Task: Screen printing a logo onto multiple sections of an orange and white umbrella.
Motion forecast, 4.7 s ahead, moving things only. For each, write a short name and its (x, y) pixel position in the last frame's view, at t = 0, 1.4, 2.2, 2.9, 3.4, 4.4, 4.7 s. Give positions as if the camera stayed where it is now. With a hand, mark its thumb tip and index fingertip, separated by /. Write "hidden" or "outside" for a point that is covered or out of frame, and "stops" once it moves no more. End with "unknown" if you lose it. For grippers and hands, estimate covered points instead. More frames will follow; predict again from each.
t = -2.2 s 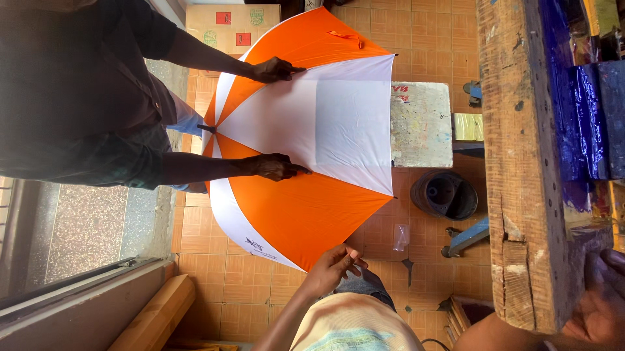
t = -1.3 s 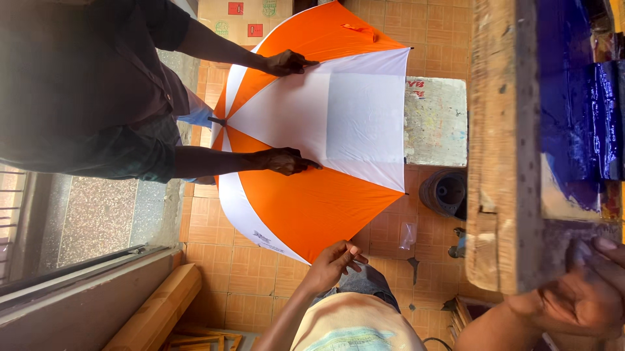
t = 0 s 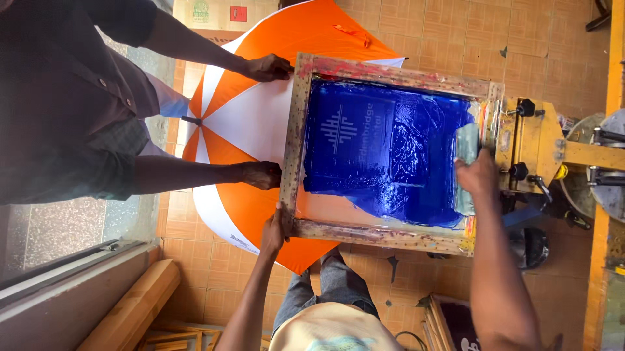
wooden screen printing frame with blue ink: (391, 154) (383, 145) (379, 147) (386, 143) (383, 147) (387, 144) (391, 148)
grey-green squeegee: (467, 169) (426, 172) (338, 165) (350, 119) (427, 106) (348, 171) (361, 86)
left hand: (277, 204)/(289, 223) (290, 216)/(288, 209) (278, 203)/(289, 220) (286, 209)/(290, 217) (282, 204)/(291, 219) (286, 207)/(292, 221) (294, 217)/(287, 199)
right hand: (459, 157)/(477, 155) (426, 171)/(443, 170) (346, 150)/(354, 160) (365, 129)/(360, 117) (437, 124)/(438, 112) (362, 177)/(349, 165) (373, 91)/(363, 80)

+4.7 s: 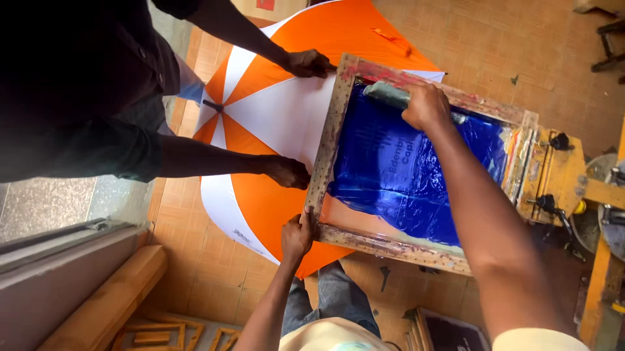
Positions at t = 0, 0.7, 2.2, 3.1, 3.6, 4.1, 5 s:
wooden screen printing frame with blue ink: (420, 166) (415, 167) (418, 172) (476, 189) outside outside hidden
grey-green squeegee: (410, 101) (403, 158) (528, 197) (611, 230) (611, 230) (611, 230) hidden
left hand: (308, 224)/(307, 205) (304, 220)/(304, 218) (303, 221)/(305, 236) (319, 293)/(323, 302) outside outside outside
right hand: (411, 105)/(401, 93) (406, 162)/(399, 151) (507, 191)/(523, 183) (390, 311)/(407, 296) outside outside outside

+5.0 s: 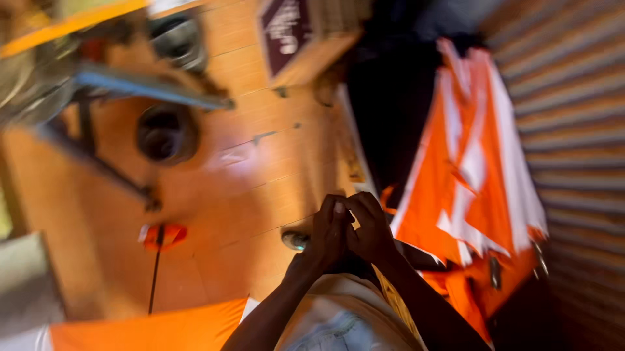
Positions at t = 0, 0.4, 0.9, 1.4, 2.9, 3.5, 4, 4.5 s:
orange and white umbrella: (444, 166) (444, 166) (444, 166) (444, 166) (406, 186) (311, 201) (246, 233) (213, 267)
orange fabric umbrella sleeve: (454, 292) (454, 292) (451, 323) (501, 324) (492, 307) (452, 240) (282, 269) (252, 279)
left hand: (337, 202)/(350, 209) (420, 248)/(419, 245) (406, 278)/(417, 272) (346, 250)/(344, 249) (376, 219)/(388, 218) (333, 209)/(342, 203) (257, 247)/(266, 242) (183, 287)/(190, 278)
right hand: (341, 211)/(338, 207) (424, 262)/(425, 258) (394, 293)/(421, 283) (475, 349)/outside (431, 306)/(439, 295) (406, 257)/(404, 223) (315, 244)/(304, 224) (273, 240)/(270, 229)

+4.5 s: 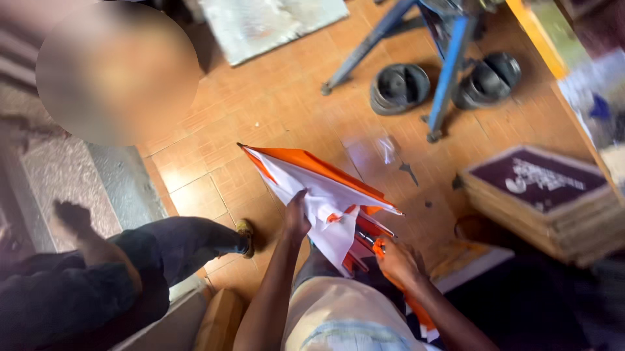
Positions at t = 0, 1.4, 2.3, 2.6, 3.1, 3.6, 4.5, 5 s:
orange and white umbrella: (320, 200) (278, 177) (223, 175) (228, 178) (226, 177) (227, 179) (196, 152) (209, 165)
orange fabric umbrella sleeve: (405, 288) (332, 200) (305, 176) (306, 175) (288, 178) (285, 175) (290, 172) (286, 178)
left hand: (307, 187)/(309, 186) (312, 188)/(320, 184) (283, 174)/(281, 175) (285, 175)/(284, 174) (273, 180)/(273, 180) (280, 180)/(278, 178) (269, 165)/(273, 158) (260, 169)/(267, 160)
right hand: (374, 252)/(378, 243) (327, 207)/(324, 187) (310, 177)/(294, 165) (310, 177)/(291, 165) (280, 178)/(278, 163) (286, 174)/(279, 161) (296, 176)/(283, 156) (290, 186)/(274, 170)

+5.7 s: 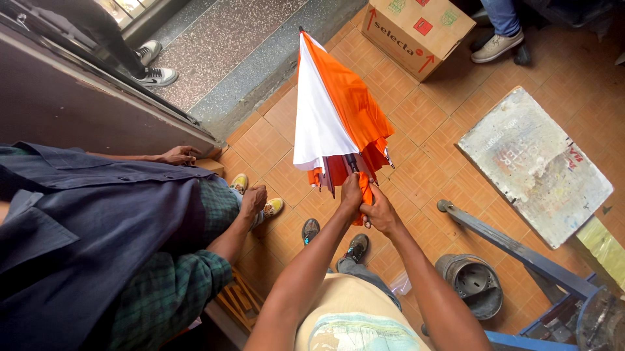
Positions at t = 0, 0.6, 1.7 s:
orange and white umbrella: (337, 112) (322, 55) (334, 36)
orange fabric umbrella sleeve: (364, 193) (362, 192) (401, 203)
left hand: (358, 175)/(365, 183) (370, 169)/(383, 175) (364, 180)/(369, 188)
right hand: (362, 209)/(361, 184) (371, 201)/(372, 177) (412, 209)/(416, 181)

